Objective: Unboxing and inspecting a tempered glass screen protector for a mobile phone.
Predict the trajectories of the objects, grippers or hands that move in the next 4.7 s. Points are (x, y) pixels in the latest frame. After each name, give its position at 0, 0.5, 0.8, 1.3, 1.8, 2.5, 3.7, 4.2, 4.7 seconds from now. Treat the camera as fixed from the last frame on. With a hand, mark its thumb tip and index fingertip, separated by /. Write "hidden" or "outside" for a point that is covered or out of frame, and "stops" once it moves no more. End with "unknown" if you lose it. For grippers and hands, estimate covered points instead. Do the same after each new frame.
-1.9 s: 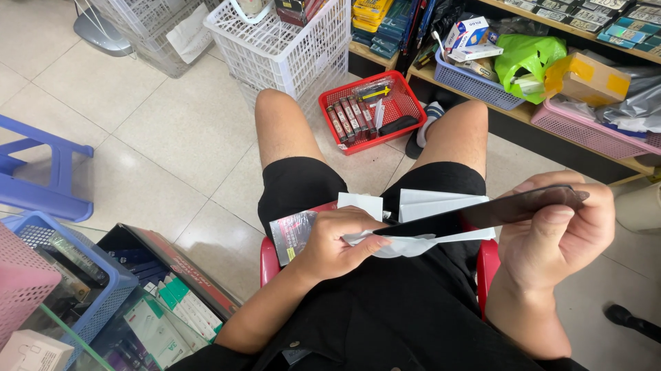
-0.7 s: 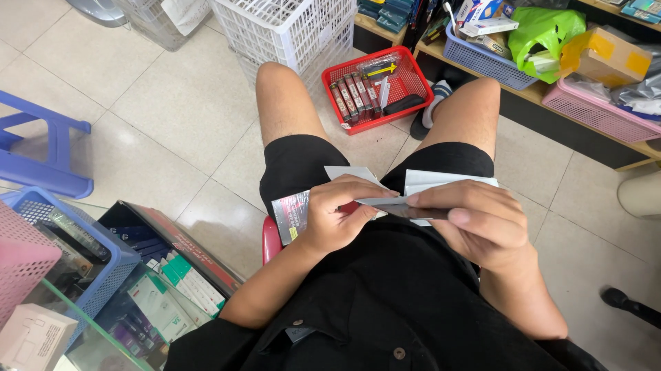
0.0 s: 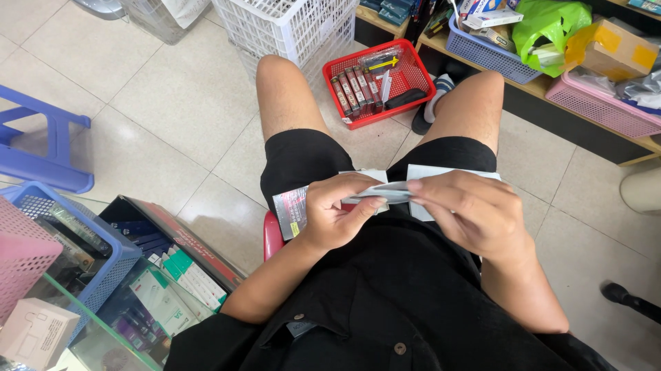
red screen protector box: (294, 209) (294, 209) (294, 209) (294, 209) (357, 196) (352, 179) (355, 203) (299, 201) (309, 214)
white protective sleeve: (382, 192) (385, 189) (430, 171) (401, 184) (455, 156) (472, 184) hidden hidden hidden
white protective sleeve: (444, 175) (444, 175) (444, 175) (444, 175) (444, 175) (444, 175) (454, 200) (488, 173) (407, 201)
left hand: (383, 199)/(379, 187) (380, 193)/(378, 182) (394, 194)/(389, 163) (387, 194)/(383, 187) (368, 217)/(366, 169) (389, 196)/(362, 144) (369, 228)/(376, 158) (389, 194)/(396, 158) (385, 237)/(410, 216)
right hand: (411, 198)/(421, 185) (407, 210)/(423, 187) (480, 165)/(512, 148) (417, 204)/(429, 174) (478, 159)/(510, 153) (515, 209)/(555, 199) (456, 212)/(478, 161) (523, 170)/(544, 139) (410, 191)/(421, 168)

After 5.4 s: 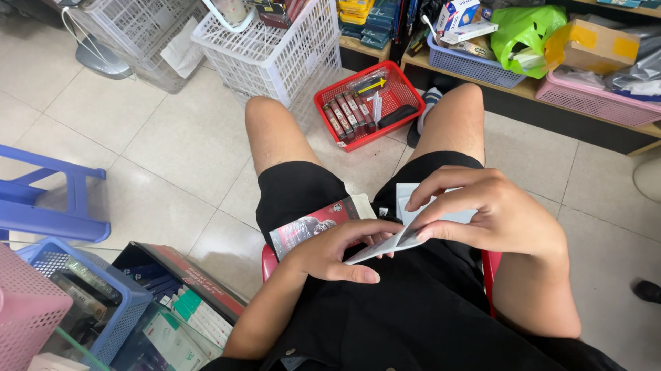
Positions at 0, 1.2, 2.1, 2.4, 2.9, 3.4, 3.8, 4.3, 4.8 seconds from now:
white protective sleeve: (390, 242) (341, 192) (267, 179) (275, 178) (287, 178) (294, 182) (341, 234) (360, 227) (359, 214)
black glass screen protector: hidden (373, 234) (323, 214) (326, 211) (336, 212) (343, 221) (387, 224) (493, 196) (454, 170)
left hand: (376, 280)/(403, 228) (332, 242)/(399, 235) (280, 211)/(353, 180) (286, 207)/(354, 178) (301, 206)/(349, 186) (307, 212)/(378, 208) (366, 251)/(385, 224) (367, 228)/(362, 219) (366, 215)/(362, 201)
right hand: (425, 234)/(419, 223) (401, 186)/(400, 187) (346, 310)/(311, 281) (350, 309)/(315, 283) (358, 262)/(320, 231) (360, 209)/(325, 172) (392, 202)/(397, 193) (602, 168)/(565, 169) (543, 158)/(533, 152)

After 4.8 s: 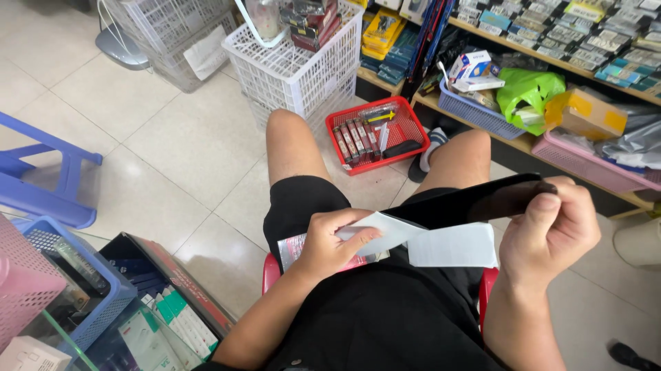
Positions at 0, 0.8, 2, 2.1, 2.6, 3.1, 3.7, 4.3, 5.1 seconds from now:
red screen protector box: (297, 250) (297, 250) (357, 208) (354, 208) (367, 209) (372, 213) (365, 232) (360, 232) (325, 237)
white protective sleeve: (380, 232) (393, 243) (438, 224) (428, 217) (430, 223) (423, 218) hidden hidden hidden
white protective sleeve: (452, 247) (452, 247) (452, 247) (452, 247) (452, 247) (452, 247) (452, 247) (460, 237) (399, 246)
left hand: (378, 235)/(376, 221) (384, 240)/(381, 229) (373, 224)/(353, 185) (370, 218)/(345, 183) (376, 226)/(370, 187) (381, 237)/(371, 182) (367, 257)/(376, 188) (374, 243)/(375, 198) (391, 286)/(412, 259)
right hand: (557, 205)/(545, 199) (425, 260)/(422, 241) (487, 241)/(508, 239) (472, 230)/(489, 233) (450, 233)/(469, 226) (436, 226)/(450, 216) (430, 234)/(431, 194) (463, 241)/(477, 210) (406, 246)/(405, 220)

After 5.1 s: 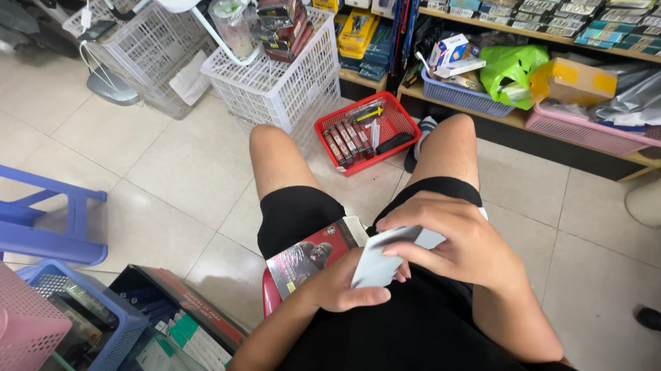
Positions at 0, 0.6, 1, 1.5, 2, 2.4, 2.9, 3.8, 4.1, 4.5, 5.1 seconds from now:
white protective sleeve: (384, 258) (390, 252) (403, 255) (396, 259) (389, 251) (398, 257) (394, 258) (395, 264) (394, 267) (395, 270) (389, 261)
left hand: (385, 298)/(406, 266) (383, 288)/(407, 260) (382, 283)/(407, 260) (384, 287)/(408, 256) (376, 279)/(404, 257) (381, 277)/(407, 250) (386, 282)/(405, 250) (383, 278)/(412, 255) (390, 284)/(415, 257) (393, 293)/(413, 258) (391, 286)/(412, 253)
right hand: (391, 257)/(385, 230) (411, 244)/(415, 233) (420, 246)/(419, 232) (417, 244)/(413, 240) (417, 249)/(423, 234) (419, 223)/(421, 223) (417, 245)/(419, 237) (425, 247)/(423, 236) (427, 246)/(424, 236) (452, 242)/(450, 234) (438, 257)/(435, 246)

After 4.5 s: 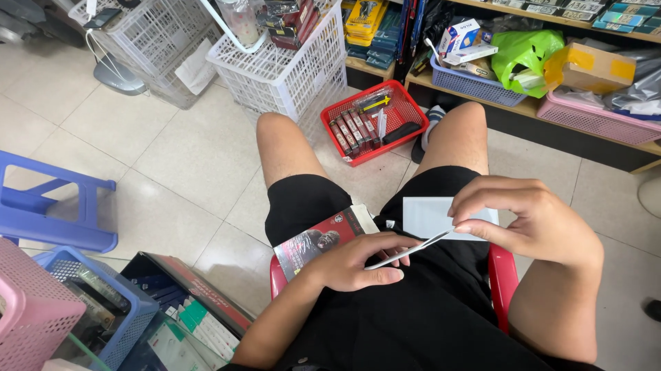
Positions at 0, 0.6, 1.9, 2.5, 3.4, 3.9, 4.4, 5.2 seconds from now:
white protective sleeve: (408, 250) (401, 244) (404, 245) (400, 248) (375, 216) (369, 222) (320, 188) (333, 196)
black glass screen protector: hidden hidden hidden hidden (523, 188) (397, 233) (351, 206) (359, 209)
left hand: (399, 279)/(419, 245) (398, 272)/(419, 240) (400, 276)/(418, 235) (400, 276)/(418, 239) (376, 231)/(397, 228) (358, 246)/(414, 234) (313, 210)/(367, 199) (328, 212)/(377, 213)
right hand: (461, 228)/(459, 220) (447, 242)/(444, 232) (461, 240)/(453, 231) (439, 227)/(436, 220) (641, 154)/(610, 162) (429, 181)/(426, 179) (346, 310)/(324, 274) (359, 232)/(333, 197)

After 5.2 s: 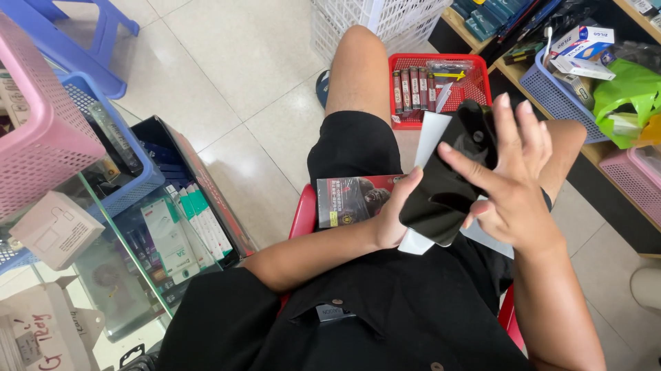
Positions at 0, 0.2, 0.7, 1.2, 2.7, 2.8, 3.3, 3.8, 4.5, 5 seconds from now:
red screen protector box: (356, 201) (356, 201) (356, 201) (356, 201) (356, 201) (390, 195) (443, 180) (456, 176) (467, 187) (421, 202)
white protective sleeve: (429, 149) (451, 161) (466, 230) (488, 210) (482, 208) (507, 199) (555, 180) (569, 220) (504, 191) hidden
black glass screen protector: (452, 175) (462, 195) (506, 237) (602, 242) hidden hidden hidden hidden hidden hidden
left hand: (416, 164)/(467, 188) (431, 176)/(482, 220) (479, 233)/(487, 226) (463, 201)/(467, 194) (469, 199)/(476, 184) (460, 194)/(467, 176) (454, 210)/(474, 154) (465, 199)/(498, 134) (481, 221)/(507, 140) (424, 228)/(467, 157)
right hand: (478, 205)/(444, 152) (515, 168)/(488, 116) (533, 226)/(532, 216) outside (479, 217)/(497, 185) (510, 208)/(530, 196) (584, 194)/(624, 198) (609, 233)/(660, 238) (530, 229)/(574, 197) (503, 206)/(507, 169)

